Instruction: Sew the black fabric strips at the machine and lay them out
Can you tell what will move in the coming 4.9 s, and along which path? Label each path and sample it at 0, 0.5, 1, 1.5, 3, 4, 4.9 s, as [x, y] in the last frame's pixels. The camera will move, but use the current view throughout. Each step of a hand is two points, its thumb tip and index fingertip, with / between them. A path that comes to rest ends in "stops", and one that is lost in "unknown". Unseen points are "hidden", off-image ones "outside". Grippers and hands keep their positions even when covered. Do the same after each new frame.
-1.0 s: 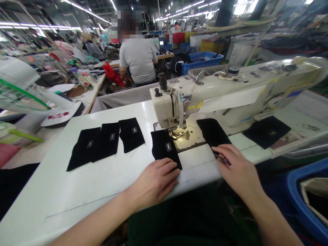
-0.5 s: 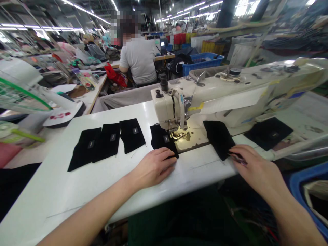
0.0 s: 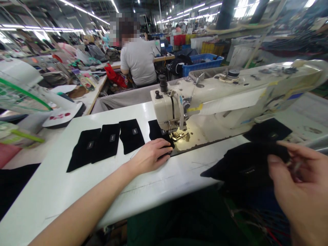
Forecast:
black fabric piece with label: [159, 134] [155, 129] [153, 126] [138, 129] [131, 133] stops
black fabric piece with label: [226, 152] [238, 173] [235, 183] [185, 180] [168, 165] [169, 170] [168, 166]
black fabric piece with label: [131, 136] [131, 136] [131, 136] [116, 137] [105, 141] stops
black fabric piece with label: [106, 143] [106, 143] [106, 143] [95, 146] [79, 150] stops
black fabric piece with label: [84, 150] [84, 150] [84, 150] [70, 155] [48, 164] stops
metal thread snips: [256, 164] [289, 172] [274, 179] [207, 160] [200, 180] hidden hidden
left hand: [169, 156]/[174, 151] [168, 146]/[171, 142] [167, 144]/[170, 140] [152, 144]/[151, 142] [169, 138]/[166, 139] [169, 144]/[170, 144] [169, 141]/[170, 140]

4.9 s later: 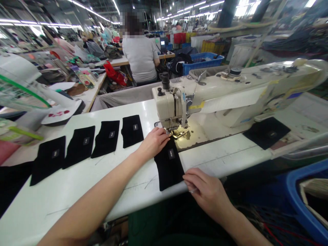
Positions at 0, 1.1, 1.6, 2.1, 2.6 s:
black fabric piece with label: [169, 163] [166, 151] [164, 142] [161, 134] [156, 126]
metal thread snips: hidden [190, 187] [186, 170] [178, 157] [180, 157]
left hand: [170, 138]/[171, 138] [177, 185]/[183, 176] [175, 170]/[180, 164] [171, 157]/[176, 153] [168, 145]/[172, 142]
right hand: [189, 181]/[183, 179] [195, 183]/[183, 176] [188, 169]/[179, 163] [183, 156]/[176, 151] [183, 155]/[176, 149]

